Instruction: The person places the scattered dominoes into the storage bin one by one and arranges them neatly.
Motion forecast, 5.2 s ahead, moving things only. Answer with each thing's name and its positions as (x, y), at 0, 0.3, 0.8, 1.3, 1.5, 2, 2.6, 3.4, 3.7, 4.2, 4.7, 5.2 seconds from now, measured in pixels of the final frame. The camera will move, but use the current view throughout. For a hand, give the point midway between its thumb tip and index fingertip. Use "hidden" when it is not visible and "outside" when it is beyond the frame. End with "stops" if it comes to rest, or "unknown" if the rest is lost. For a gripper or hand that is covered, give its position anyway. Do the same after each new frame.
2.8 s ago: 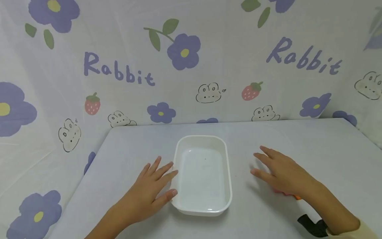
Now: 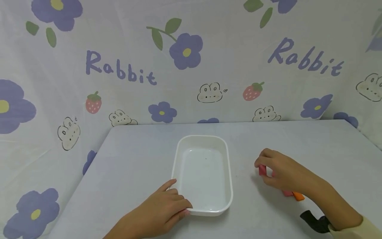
pink domino: (263, 170) (258, 167) (253, 164) (246, 160) (244, 160) (240, 158) (235, 156) (226, 153) (222, 154) (216, 155) (212, 156) (208, 156)
right hand: (256, 169) (252, 166) (247, 163) (241, 160) (239, 159) (236, 158) (232, 156) (225, 154) (220, 154) (214, 155) (211, 156) (207, 156)

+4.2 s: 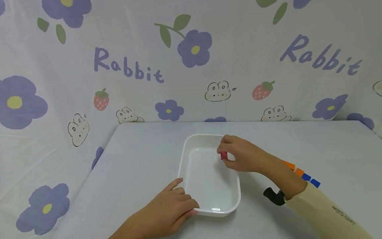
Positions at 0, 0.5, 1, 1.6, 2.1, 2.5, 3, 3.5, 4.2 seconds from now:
pink domino: (224, 155) (220, 156) (216, 157) (211, 158) (207, 159) (204, 160) (201, 159) (199, 159) (198, 162)
right hand: (222, 155) (218, 156) (214, 156) (209, 158) (206, 158) (202, 158) (200, 158) (200, 159) (200, 162)

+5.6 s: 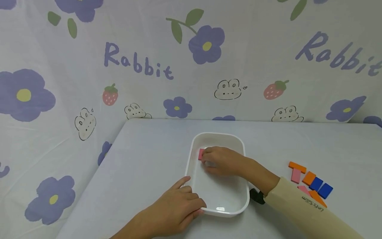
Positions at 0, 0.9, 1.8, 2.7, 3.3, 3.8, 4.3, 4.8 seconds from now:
right hand: (207, 162) (213, 162) (232, 164) (259, 170) (273, 172) (282, 174) (285, 178) (285, 179)

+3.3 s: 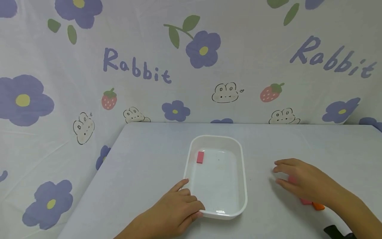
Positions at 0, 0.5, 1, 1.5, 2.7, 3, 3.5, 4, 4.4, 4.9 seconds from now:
pink domino: (292, 179) (292, 179) (292, 179) (293, 181) (288, 181) (288, 181) (286, 180) (278, 175) (274, 168) (261, 164)
right hand: (270, 173) (279, 175) (283, 179) (283, 180) (281, 180) (280, 180) (278, 178) (271, 174) (268, 168) (256, 164)

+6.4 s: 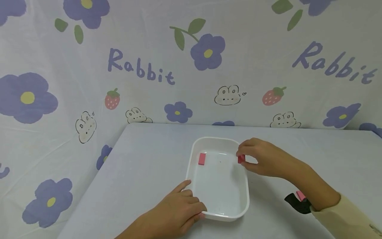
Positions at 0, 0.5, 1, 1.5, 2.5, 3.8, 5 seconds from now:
pink domino: (241, 159) (235, 161) (229, 162) (222, 163) (217, 164) (211, 162) (206, 159)
right hand: (239, 159) (233, 161) (228, 162) (222, 163) (216, 164) (210, 162) (207, 160)

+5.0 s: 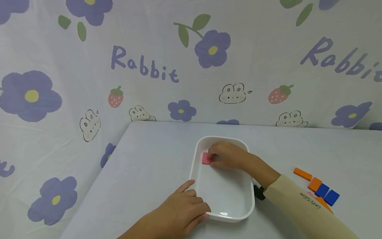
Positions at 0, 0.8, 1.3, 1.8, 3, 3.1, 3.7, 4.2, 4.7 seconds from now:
right hand: (211, 159) (212, 159) (217, 161) (227, 169) (277, 185) (280, 186) (300, 196) stops

